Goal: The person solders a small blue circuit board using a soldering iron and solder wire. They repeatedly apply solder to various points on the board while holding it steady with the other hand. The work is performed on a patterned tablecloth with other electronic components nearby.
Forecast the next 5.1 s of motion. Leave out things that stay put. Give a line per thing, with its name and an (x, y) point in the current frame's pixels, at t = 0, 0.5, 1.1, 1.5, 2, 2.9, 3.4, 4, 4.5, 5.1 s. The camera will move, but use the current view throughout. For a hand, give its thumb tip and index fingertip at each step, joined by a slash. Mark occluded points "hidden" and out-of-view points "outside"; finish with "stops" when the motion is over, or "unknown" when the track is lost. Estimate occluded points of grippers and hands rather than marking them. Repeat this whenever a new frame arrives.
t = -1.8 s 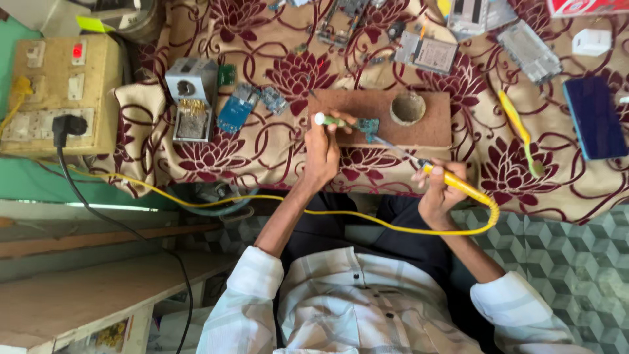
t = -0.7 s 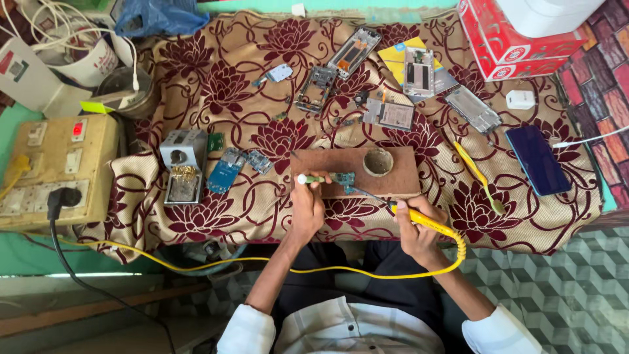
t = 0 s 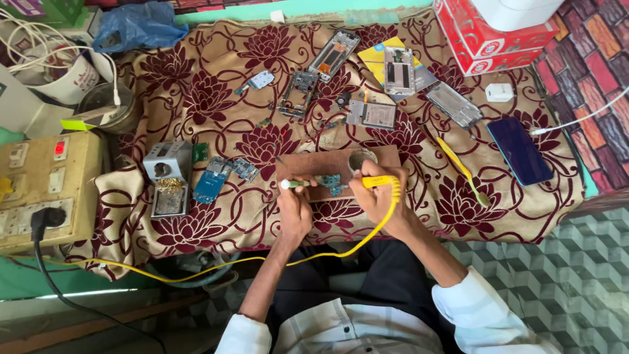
yellow soldering iron: (371, 182) (380, 178) (439, 158) (412, 165) (411, 196) (404, 201) (382, 194) (365, 178) (374, 167) (366, 184)
right hand: (354, 172)/(367, 182) (369, 167)/(378, 183) (439, 146)/(439, 158) (405, 152)/(409, 170) (420, 189)/(405, 192) (400, 193)/(399, 200) (373, 183)/(382, 195) (351, 169)/(364, 187) (359, 161)/(373, 177) (349, 176)/(363, 188)

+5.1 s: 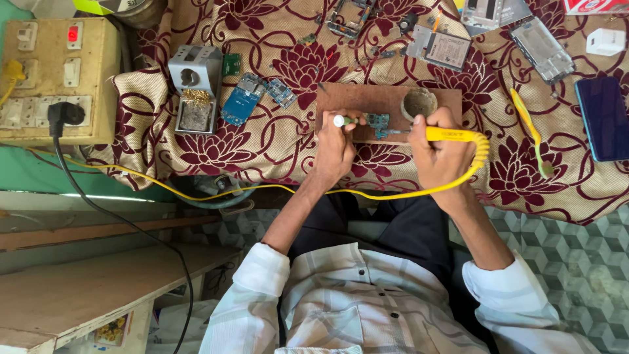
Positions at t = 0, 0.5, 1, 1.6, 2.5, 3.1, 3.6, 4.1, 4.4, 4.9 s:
yellow soldering iron: (435, 134) (434, 129) (483, 150) (485, 132) (463, 161) (459, 161) (453, 169) (447, 153) (442, 112) (450, 110)
right hand: (416, 121)/(429, 137) (415, 123)/(425, 129) (486, 133)/(485, 146) (487, 121)/(488, 130) (470, 158)/(462, 153) (465, 155)/(460, 155) (455, 160)/(459, 167) (432, 138)/(446, 158) (422, 107)/(439, 124) (431, 103)/(449, 122)

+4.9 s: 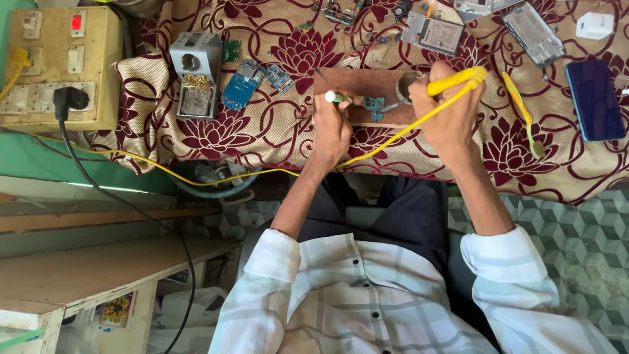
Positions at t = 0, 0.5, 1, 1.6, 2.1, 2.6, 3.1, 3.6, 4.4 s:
yellow soldering iron: (436, 88) (439, 125) (449, 145) (432, 157) (461, 153) (470, 148) (482, 134) (472, 115) (446, 137)
green screwdriver with white cap: (340, 98) (342, 97) (341, 92) (341, 83) (341, 88) (345, 89) (345, 100) (347, 108) (341, 100)
left hand: (339, 107)/(346, 99) (339, 107)/(347, 98) (341, 98)/(344, 90) (335, 97)/(347, 81) (338, 96)/(348, 89) (348, 90)/(353, 87) (345, 102)/(353, 103) (346, 107)/(352, 102) (342, 101)/(346, 97)
right hand: (418, 82)/(436, 99) (424, 111)/(434, 130) (444, 135)/(448, 140) (428, 149)/(429, 153) (458, 148)/(462, 144) (461, 144)/(474, 137) (475, 134)/(486, 126) (468, 109)/(470, 102) (444, 136)/(445, 128)

